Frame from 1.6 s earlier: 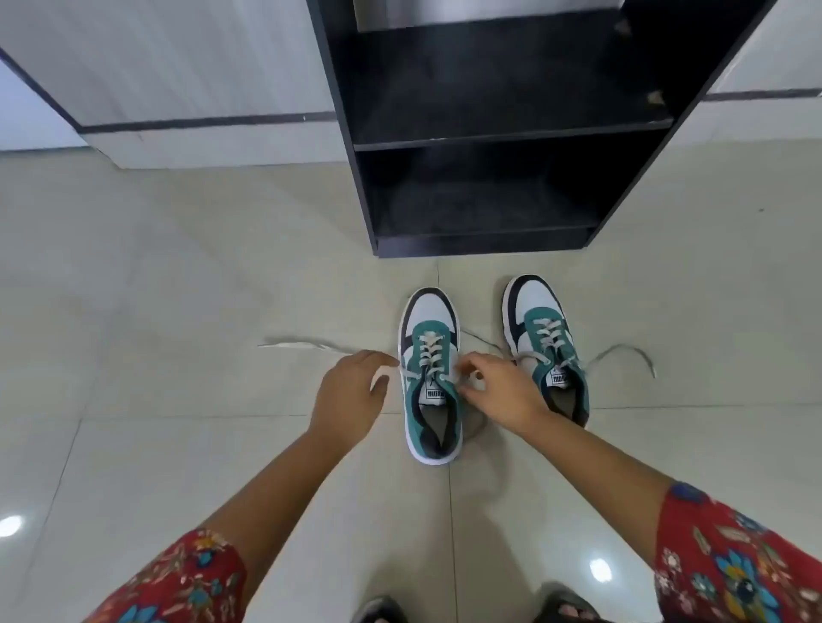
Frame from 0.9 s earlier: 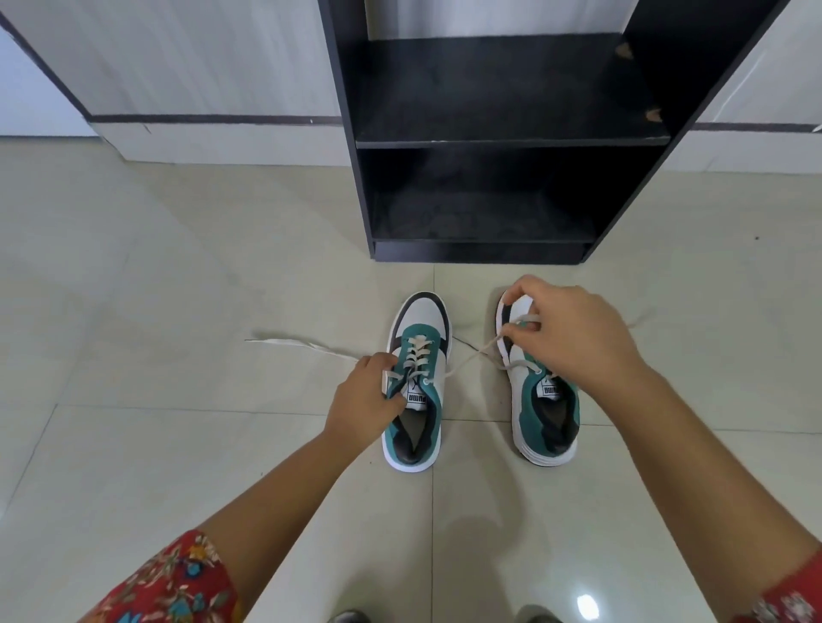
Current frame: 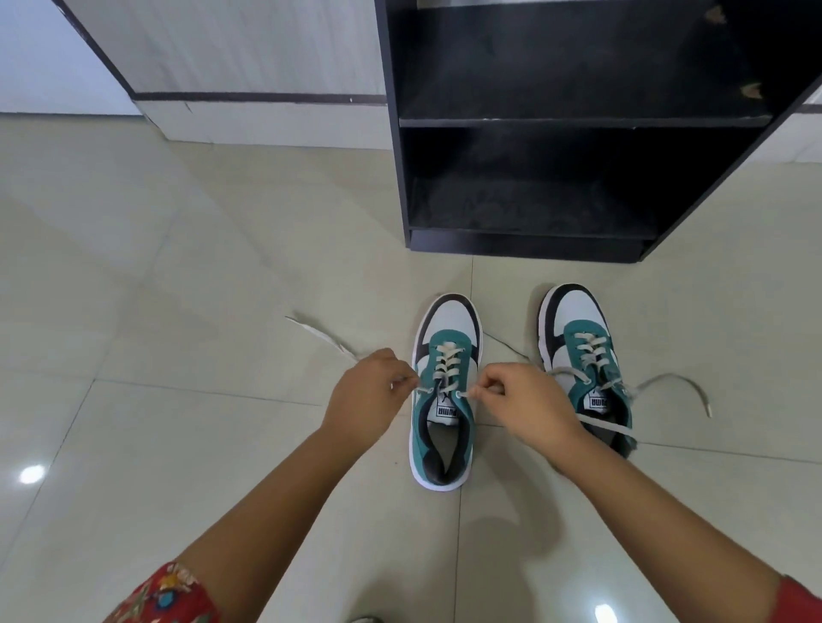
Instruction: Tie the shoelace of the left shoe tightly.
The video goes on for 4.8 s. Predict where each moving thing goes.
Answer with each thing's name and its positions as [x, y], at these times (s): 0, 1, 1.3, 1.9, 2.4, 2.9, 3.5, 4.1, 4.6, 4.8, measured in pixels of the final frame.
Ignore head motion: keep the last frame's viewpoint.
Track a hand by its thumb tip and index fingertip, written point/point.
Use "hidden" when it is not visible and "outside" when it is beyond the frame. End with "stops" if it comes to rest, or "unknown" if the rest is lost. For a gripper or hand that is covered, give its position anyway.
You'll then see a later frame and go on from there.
left hand: [414, 373]/[419, 379] [396, 378]/[395, 382] [432, 375]/[446, 386] [455, 367]/[465, 369] [445, 361]/[441, 356] [439, 367]/[443, 395] [351, 350]/[355, 353] [424, 380]/[426, 377] [414, 397]/[427, 368] [421, 386]/[421, 383]
right hand: [472, 384]/[476, 396] [497, 373]/[506, 378] [471, 377]/[464, 380] [443, 397]/[437, 423] [456, 412]/[454, 368] [454, 385]/[454, 377] [541, 387]/[562, 407] [460, 404]/[469, 404] [471, 423]/[467, 399] [469, 414]/[472, 419]

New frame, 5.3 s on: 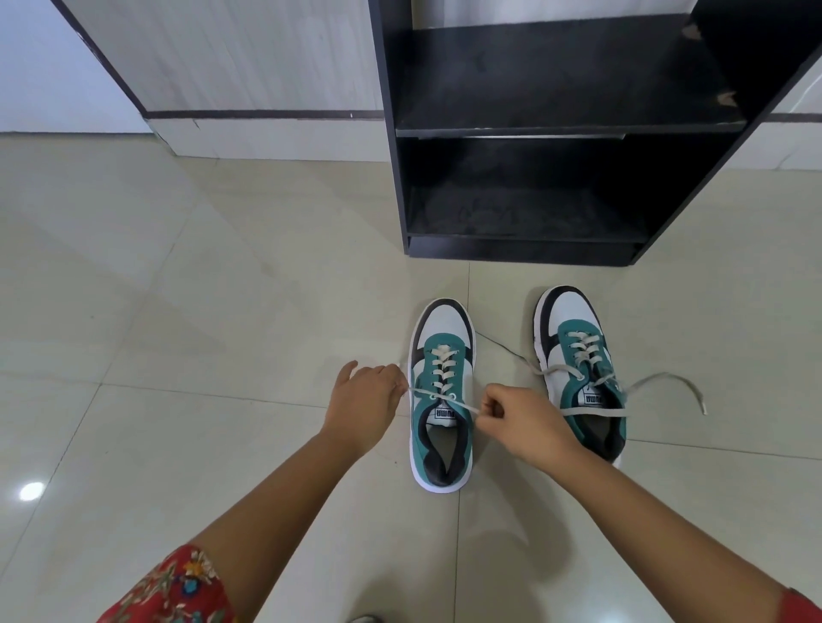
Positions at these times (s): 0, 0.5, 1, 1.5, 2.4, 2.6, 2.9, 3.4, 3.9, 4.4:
left hand: [397, 377]/[397, 383] [401, 349]/[417, 374] [418, 353]/[449, 352] [440, 357]/[442, 368] [438, 376]/[441, 368] [431, 366]/[422, 370] [434, 381]/[420, 376] [393, 369]/[402, 373] [377, 369]/[374, 373] [385, 374]/[383, 385]
right hand: [479, 416]/[488, 421] [471, 361]/[448, 380] [463, 361]/[442, 353] [446, 374]/[444, 363] [443, 374]/[436, 376] [453, 351]/[452, 365] [437, 392]/[444, 407] [503, 378]/[519, 402] [496, 395]/[513, 416] [494, 402]/[502, 427]

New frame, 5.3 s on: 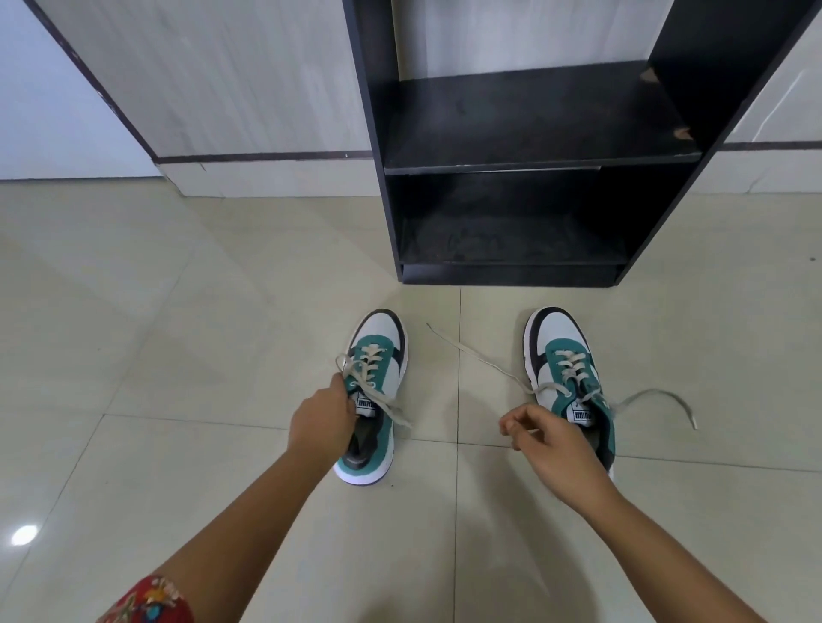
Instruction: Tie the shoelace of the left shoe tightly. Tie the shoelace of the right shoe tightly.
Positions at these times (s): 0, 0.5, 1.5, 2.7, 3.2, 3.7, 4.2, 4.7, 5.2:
teal and white sneaker: [569, 393] [569, 401] [520, 415] [517, 417] [517, 418] [525, 414] stops
left hand: [347, 391]/[342, 385] [420, 403]/[429, 369] [496, 397]/[501, 390] [454, 400]/[452, 404] [496, 395]/[493, 402] [522, 356]/[540, 373] [525, 374]/[530, 381] [514, 378]/[506, 399] [478, 353]/[456, 379]
right hand: [507, 423]/[501, 432] [586, 434]/[611, 413] [544, 414]/[547, 420] [575, 412]/[578, 418] [548, 400]/[549, 430] [533, 390]/[518, 399] [525, 404]/[516, 394] [513, 406]/[516, 403] [600, 360]/[626, 394]

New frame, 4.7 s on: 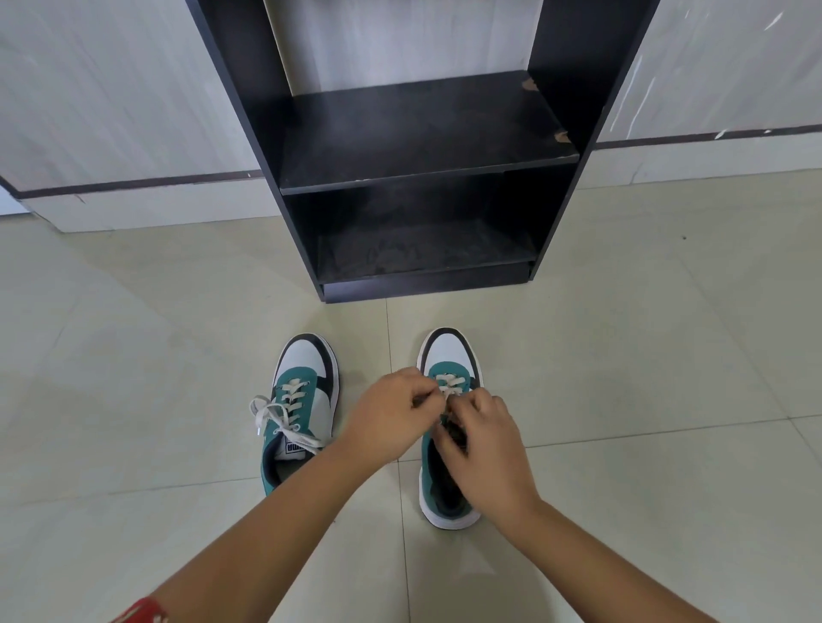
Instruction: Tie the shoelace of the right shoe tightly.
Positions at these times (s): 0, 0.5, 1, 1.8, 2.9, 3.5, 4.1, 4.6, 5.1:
left hand: [437, 391]/[433, 413] [397, 372]/[379, 401] [397, 415]/[407, 391] [412, 427]/[418, 408] [418, 386]/[424, 410] [453, 412]/[450, 400] [457, 402]/[448, 403] [441, 420]/[450, 412] [448, 423]/[432, 414]
right hand: [438, 421]/[444, 415] [513, 362]/[538, 393] [509, 424]/[504, 401] [503, 439]/[491, 424] [479, 388]/[463, 415] [465, 411]/[464, 400] [461, 399]/[455, 403] [458, 408]/[442, 408] [487, 387]/[483, 402]

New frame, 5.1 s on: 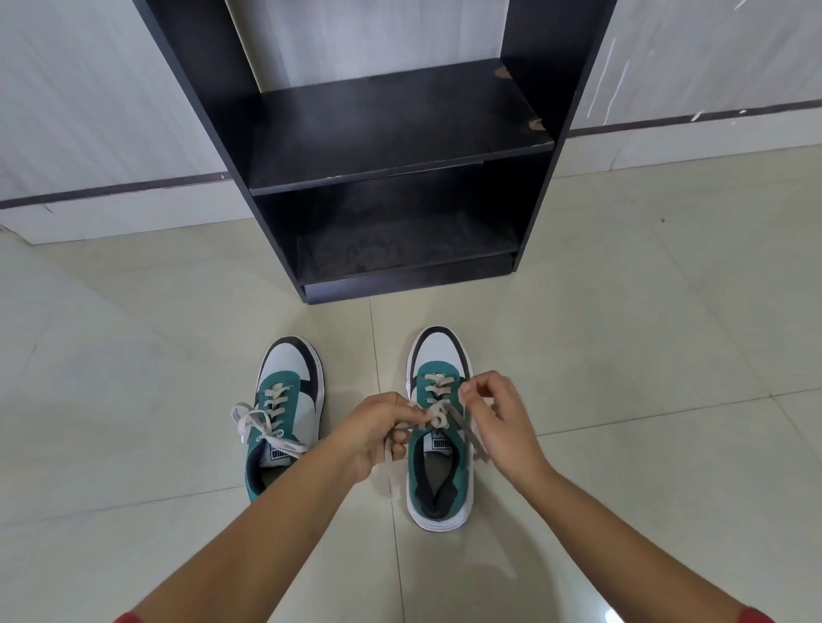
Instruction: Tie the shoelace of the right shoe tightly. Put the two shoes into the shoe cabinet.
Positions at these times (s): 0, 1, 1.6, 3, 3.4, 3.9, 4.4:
teal and white sneaker: [284, 426] [284, 426] [284, 426] [323, 289] outside outside outside
teal and white sneaker: [439, 428] [439, 428] [433, 435] [434, 297] outside outside outside
left hand: [432, 420]/[415, 412] [384, 399]/[374, 400] [379, 421]/[375, 428] [328, 423]/[282, 415] unknown
right hand: [470, 382]/[466, 397] [489, 415]/[503, 431] [483, 436]/[478, 458] [451, 400]/[484, 387] unknown

